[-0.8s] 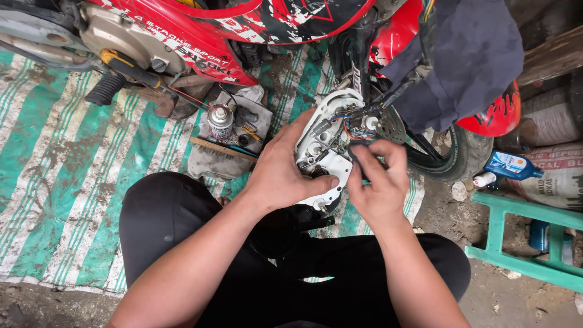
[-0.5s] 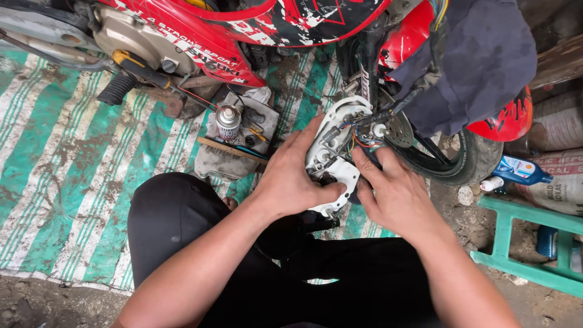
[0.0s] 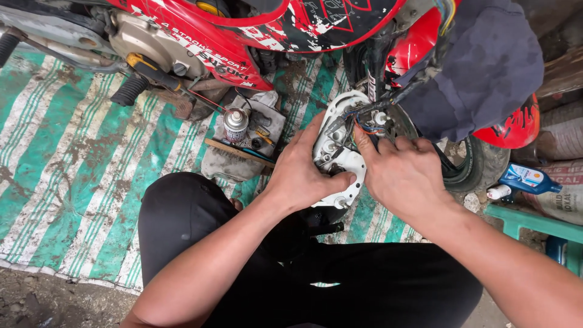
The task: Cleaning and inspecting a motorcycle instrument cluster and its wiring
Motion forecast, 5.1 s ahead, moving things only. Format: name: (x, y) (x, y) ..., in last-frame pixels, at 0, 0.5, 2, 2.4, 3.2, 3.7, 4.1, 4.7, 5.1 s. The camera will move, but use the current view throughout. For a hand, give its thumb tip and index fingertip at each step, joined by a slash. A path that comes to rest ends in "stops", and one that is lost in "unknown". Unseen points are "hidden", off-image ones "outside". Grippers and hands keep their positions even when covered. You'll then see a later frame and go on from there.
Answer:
white instrument cluster with wiring: (343, 148) (345, 147) (341, 149) (342, 153) (336, 145) (331, 143) (340, 148) (334, 153) (342, 153)
dark cleaning cloth: (375, 141) (379, 139) (395, 169) (394, 204) (395, 202) (373, 202) (285, 242) hidden hidden
left hand: (347, 181)/(323, 114) (349, 181)/(320, 115) (338, 176)/(328, 115) (337, 182)/(333, 121) (340, 183)/(324, 111) (334, 179)/(317, 109) (338, 181)/(320, 116) (334, 188)/(316, 123) (337, 188)/(327, 124)
right hand: (375, 162)/(362, 126) (380, 160)/(364, 127) (406, 180)/(396, 157) (406, 207)/(424, 161) (423, 194)/(432, 177) (381, 216)/(383, 185) (299, 248)/(280, 239) (275, 257)/(269, 249) (274, 255)/(275, 245)

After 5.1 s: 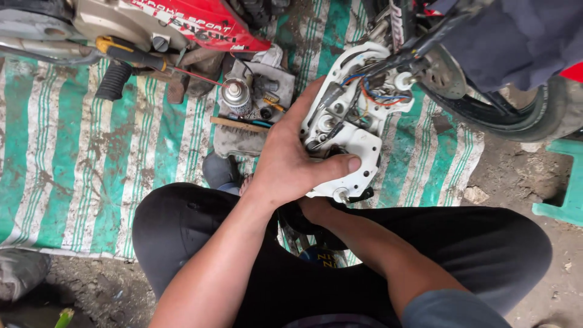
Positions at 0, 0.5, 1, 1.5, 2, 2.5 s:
white instrument cluster with wiring: (353, 121) (356, 124) (358, 126) (360, 126) stops
left hand: (351, 169)/(330, 84) (351, 169)/(332, 84) (351, 171)/(336, 87) (355, 171)/(338, 86) (356, 170)/(345, 86) (355, 168)/(344, 85)
right hand: (302, 218)/(303, 207) (294, 210)/(298, 201) (286, 213)/(288, 195) (292, 217)/(292, 200) (291, 213)/(293, 207) (301, 219)/(298, 214)

